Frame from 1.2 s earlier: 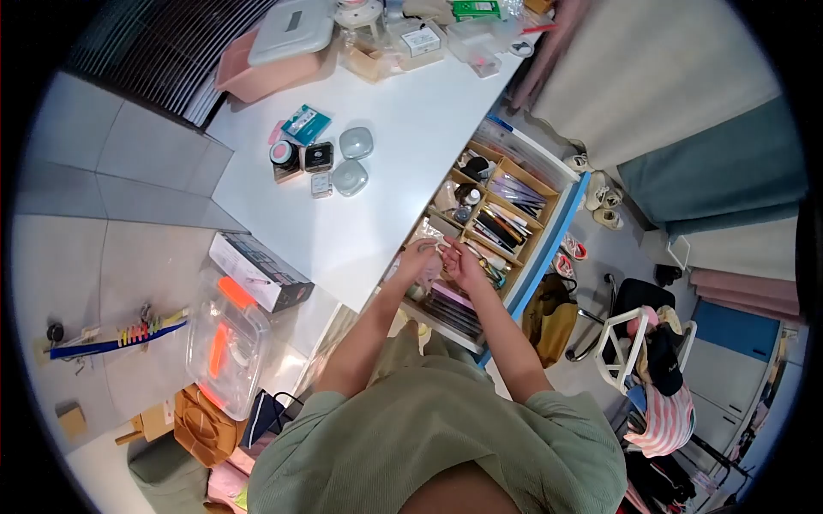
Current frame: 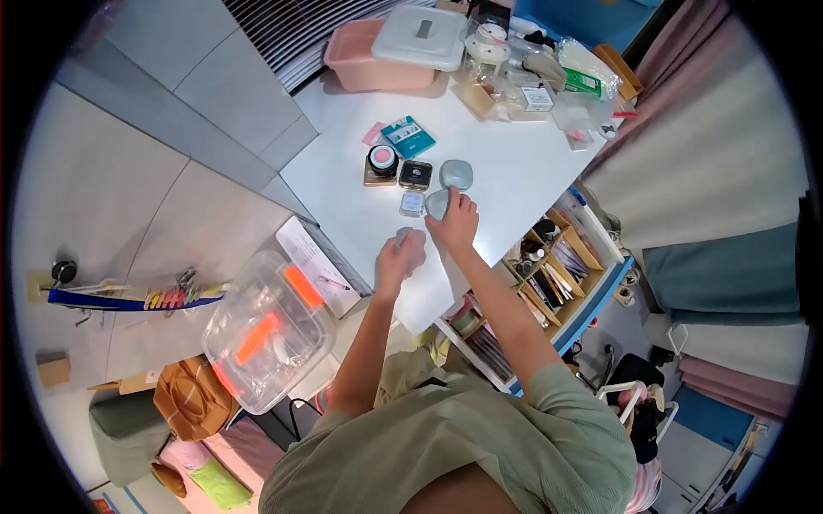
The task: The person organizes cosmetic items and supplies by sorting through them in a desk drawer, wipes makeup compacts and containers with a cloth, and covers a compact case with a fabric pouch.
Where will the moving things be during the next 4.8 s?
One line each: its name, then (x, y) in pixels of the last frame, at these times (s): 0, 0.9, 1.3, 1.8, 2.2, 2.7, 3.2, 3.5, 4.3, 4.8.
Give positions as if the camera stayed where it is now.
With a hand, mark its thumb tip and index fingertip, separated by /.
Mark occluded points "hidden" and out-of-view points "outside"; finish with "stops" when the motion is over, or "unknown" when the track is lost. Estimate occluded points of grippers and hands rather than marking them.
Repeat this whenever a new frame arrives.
pale blue-gray compact case: (438, 204) (460, 259) (466, 276) (475, 300) (478, 308) (478, 317) (478, 316) (512, 307) (502, 333) (500, 323)
pinkish-gray wiping cloth: (411, 248) (434, 291) (443, 322) (449, 341) (452, 321) (461, 327) (452, 356) (473, 351) (495, 328) (480, 335)
left hand: (409, 237)/(412, 239) (417, 269)/(445, 254) (430, 294)/(458, 280) (436, 312)/(468, 295) (432, 315)/(469, 293) (439, 328)/(478, 311) (441, 327)/(484, 319) (465, 327)/(500, 316) (448, 324)/(508, 329) (457, 328)/(503, 323)
right hand: (432, 218)/(454, 188) (451, 288)/(475, 245) (455, 307)/(481, 269) (460, 338)/(495, 304) (462, 354)/(499, 319) (457, 362)/(500, 330) (457, 366)/(492, 335) (489, 346)/(537, 318) (480, 381)/(489, 374) (474, 370)/(489, 355)

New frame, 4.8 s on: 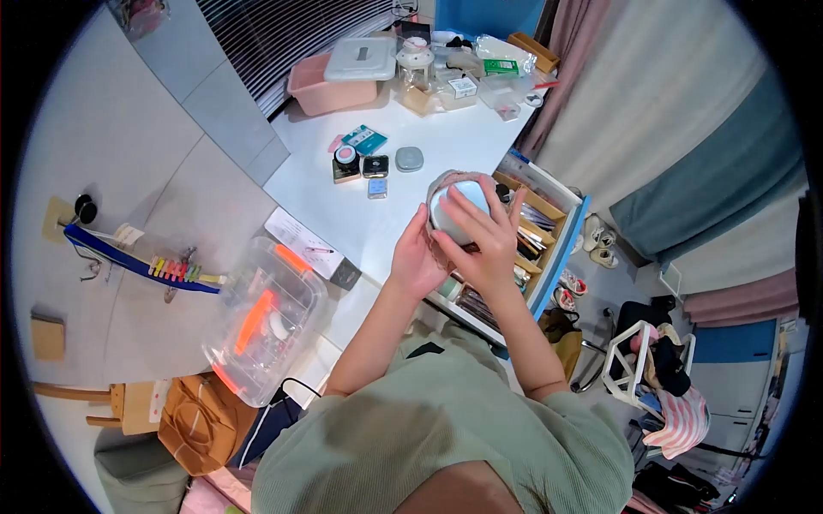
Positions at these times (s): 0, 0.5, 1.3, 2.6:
pale blue-gray compact case: (458, 212) (458, 217) (474, 240) (496, 258)
pinkish-gray wiping cloth: (438, 209) (450, 200) (452, 215) (478, 281)
left hand: (417, 205)/(454, 195) (440, 211)/(445, 193) (460, 237)/(466, 228) (475, 253)/(489, 255)
right hand: (441, 234)/(444, 204) (493, 222)/(489, 210) (501, 248)/(491, 210) (494, 278)/(505, 239)

